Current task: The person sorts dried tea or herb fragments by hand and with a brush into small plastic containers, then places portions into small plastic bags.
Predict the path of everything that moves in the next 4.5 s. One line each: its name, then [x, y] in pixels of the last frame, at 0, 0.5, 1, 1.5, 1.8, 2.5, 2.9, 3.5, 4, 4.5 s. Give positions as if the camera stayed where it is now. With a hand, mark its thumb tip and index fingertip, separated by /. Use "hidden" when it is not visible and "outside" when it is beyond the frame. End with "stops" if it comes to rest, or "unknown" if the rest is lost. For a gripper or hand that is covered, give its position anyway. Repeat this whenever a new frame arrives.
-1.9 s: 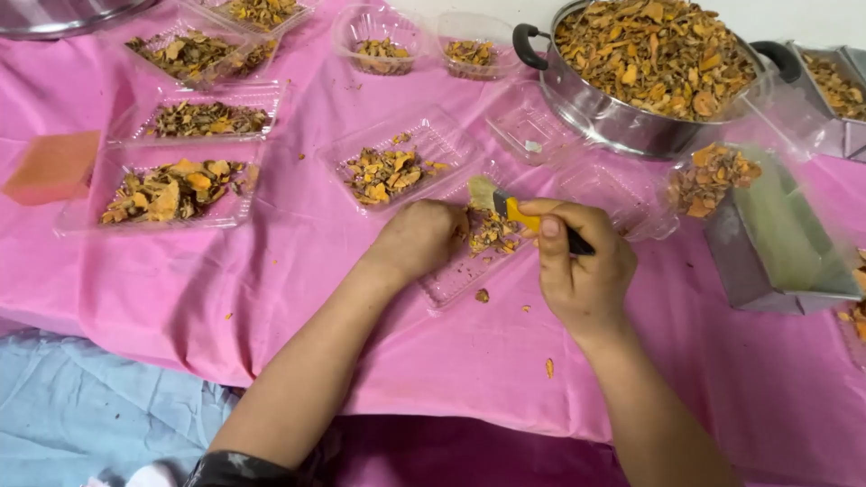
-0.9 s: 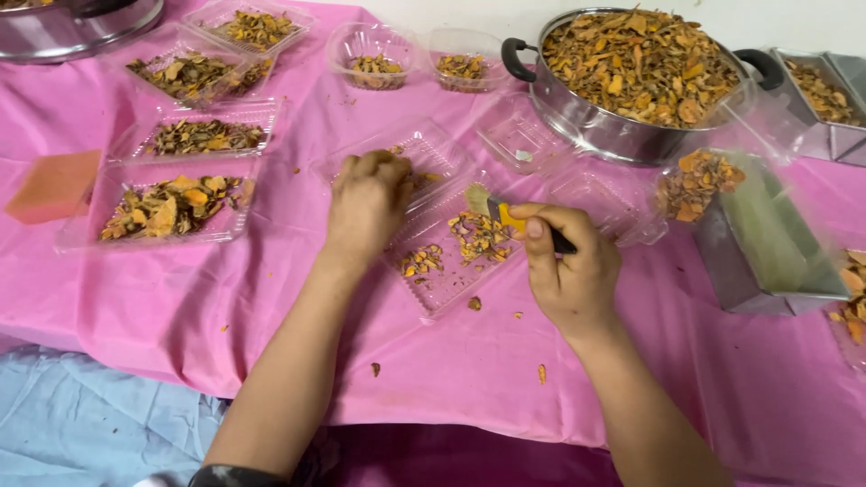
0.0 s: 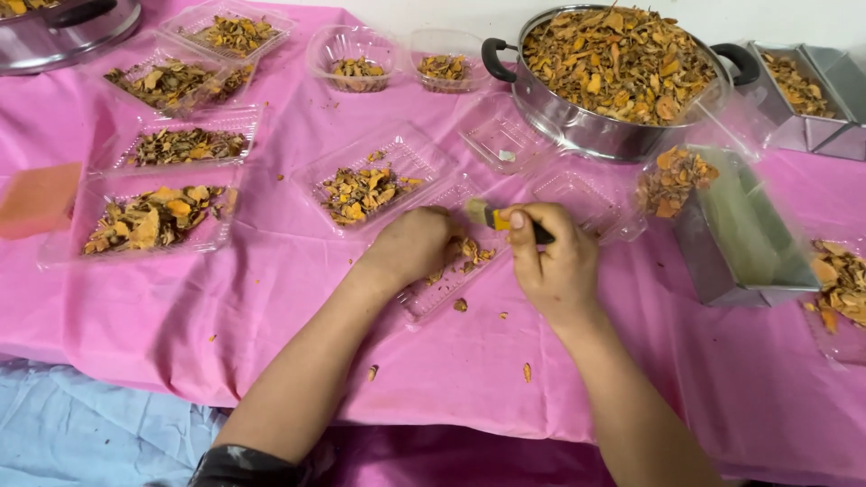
yellow-handled paintbrush: [505, 219] [487, 222] [497, 212] [497, 219] [497, 218] [495, 227] [505, 220] [509, 241] [489, 241] [504, 232]
left hand: [455, 251]/[456, 242] [447, 200]/[455, 190] [442, 192]/[447, 185] [395, 194]/[399, 174] [458, 270]/[456, 236] [430, 182]/[436, 169] [370, 178]/[376, 167] [422, 285]/[418, 258] [436, 280]/[435, 241] [451, 238]/[449, 232]
right hand: [514, 213]/[509, 216] [504, 223]/[498, 229] [528, 224]/[512, 230] [515, 217]/[506, 219] [518, 215]/[508, 217] [534, 225]/[516, 233] [515, 214]/[513, 217] [491, 232]/[502, 234] [486, 232]/[496, 240] [513, 222]/[519, 230]

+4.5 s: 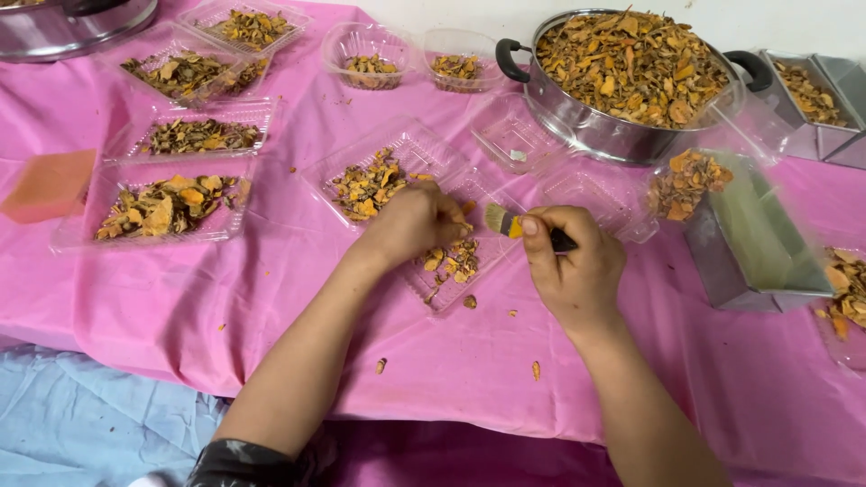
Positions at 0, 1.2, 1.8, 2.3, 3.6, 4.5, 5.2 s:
yellow-handled paintbrush: [521, 227] [520, 208] [525, 216] [520, 222] [521, 217] [520, 219] [527, 213]
left hand: [464, 234]/[461, 228] [440, 257]/[427, 225] [451, 234]/[452, 229] [457, 196]/[461, 190] [456, 216]/[455, 202] [463, 265]/[437, 228] [456, 206]/[460, 198]
right hand: [530, 218]/[536, 226] [532, 202]/[521, 203] [551, 206]/[533, 209] [561, 209]/[529, 217] [546, 213]/[535, 224] [539, 204]/[521, 212] [563, 213]/[546, 217]

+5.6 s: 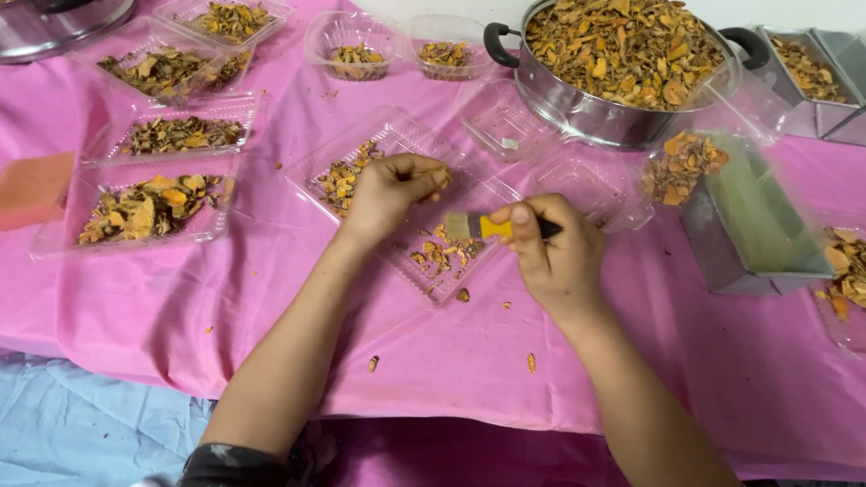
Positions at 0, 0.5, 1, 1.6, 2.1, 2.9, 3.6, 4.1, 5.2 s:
yellow-handled paintbrush: [498, 227] [488, 218] [485, 225] [494, 212] [510, 199] [499, 216] [511, 214] [500, 190] [670, 91]
left hand: [445, 177]/[448, 168] [436, 254]/[416, 235] [445, 246]/[441, 242] [436, 199]/[444, 190] [368, 166]/[366, 160] [424, 224]/[415, 222] [381, 364]/[390, 361] [364, 368]/[362, 360] [456, 283]/[443, 299]
right hand: [518, 205]/[507, 218] [487, 216]/[484, 217] [489, 217]/[489, 222] [519, 207]/[504, 210] [513, 197]/[510, 197] [509, 209]/[504, 215] [517, 206]/[525, 209] [498, 179]/[500, 185] [797, 80]/[719, 65]

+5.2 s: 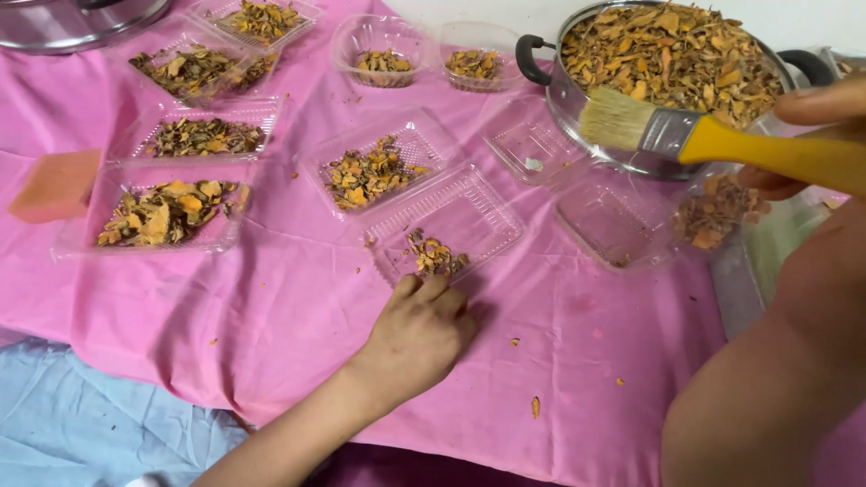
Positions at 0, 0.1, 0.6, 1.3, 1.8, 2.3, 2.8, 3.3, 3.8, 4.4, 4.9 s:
yellow-handled paintbrush: [731, 143] [738, 139] [749, 143] [704, 154] [436, 205] [416, 229] [470, 205] [505, 196] [495, 202] [529, 197] [515, 217]
clear plastic clamshell container: [418, 199] [418, 199] [418, 199] [418, 199] [411, 198] [403, 202] [408, 199] [396, 201] stops
left hand: [469, 315]/[455, 331] [495, 334]/[475, 333] [528, 410]/[517, 411] [398, 212]/[421, 174] [384, 206]/[375, 183] [385, 200]/[383, 192] [386, 197]/[385, 188] [443, 280]/[436, 253] [454, 260]/[450, 250] [450, 227]/[458, 215] [438, 181]/[445, 169]
right hand: outside/[792, 114] outside/[802, 113] outside/[820, 113] outside/[760, 124] [429, 208]/[429, 206] [410, 238]/[419, 246] [468, 189]/[478, 220] [490, 150]/[498, 188] [464, 175]/[499, 182] [530, 185]/[542, 175] [547, 227]/[541, 221]

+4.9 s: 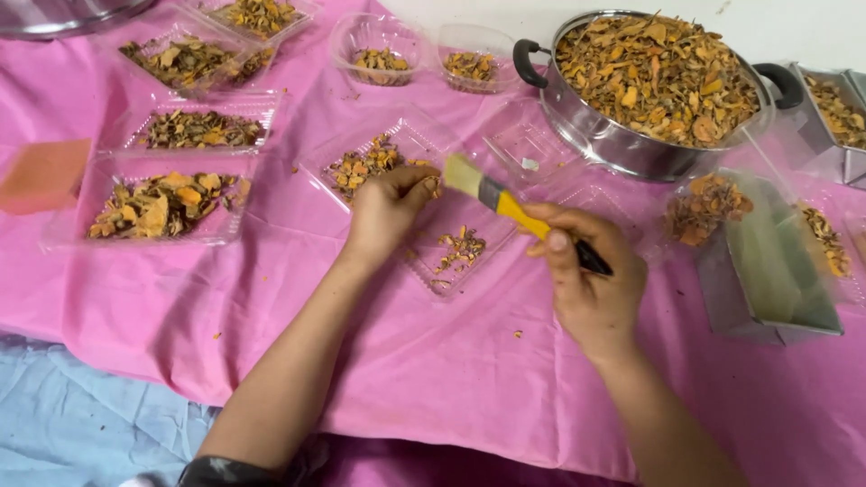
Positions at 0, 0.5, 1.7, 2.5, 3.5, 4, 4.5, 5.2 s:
yellow-handled paintbrush: [521, 215] [517, 220] [497, 253] [504, 232] [492, 248] [521, 248] [520, 281] [501, 302]
clear plastic clamshell container: [417, 191] [417, 191] [417, 191] [417, 191] [417, 191] [417, 191] [417, 191] [408, 221]
left hand: [437, 181]/[443, 169] [379, 149]/[382, 138] [452, 265]/[449, 256] [442, 254]/[443, 248] [442, 216]/[446, 198] [374, 188]/[379, 177] [430, 294]/[408, 282] [442, 321]/[433, 315]
right hand: [552, 225]/[545, 220] [533, 224]/[529, 220] [494, 259]/[495, 253] [505, 251]/[504, 249] [513, 265]/[508, 274] [525, 245]/[523, 252] [514, 268]/[517, 284] [491, 294]/[509, 315]

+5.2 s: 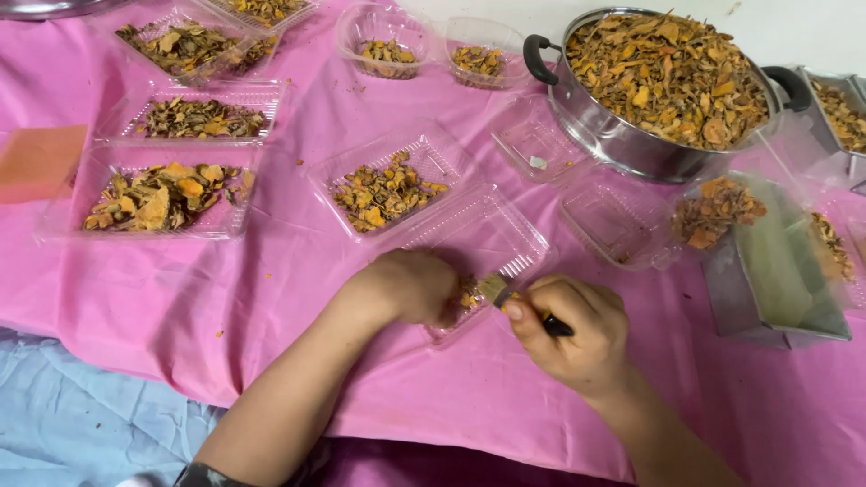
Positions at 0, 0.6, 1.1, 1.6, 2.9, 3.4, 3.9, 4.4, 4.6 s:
yellow-handled paintbrush: [521, 304] [545, 290] [525, 273] [511, 267] [528, 278] [527, 278] [540, 275] [543, 271] [558, 256]
clear plastic clamshell container: [430, 219] [448, 225] stops
left hand: [453, 321]/[442, 315] [450, 271]/[443, 267] [440, 269]/[433, 267] [408, 254]/[410, 252] [452, 294]/[442, 286] [446, 289]/[439, 278] [474, 297]/[470, 275] [471, 259]/[477, 254] [474, 237]/[477, 227]
right hand: [513, 296]/[529, 318] [548, 280]/[555, 294] [529, 280]/[536, 285] [524, 278]/[517, 276] [516, 283]/[516, 283] [516, 283]/[520, 280] [550, 261]/[543, 274] [550, 259]/[543, 267] [595, 259]/[577, 269]

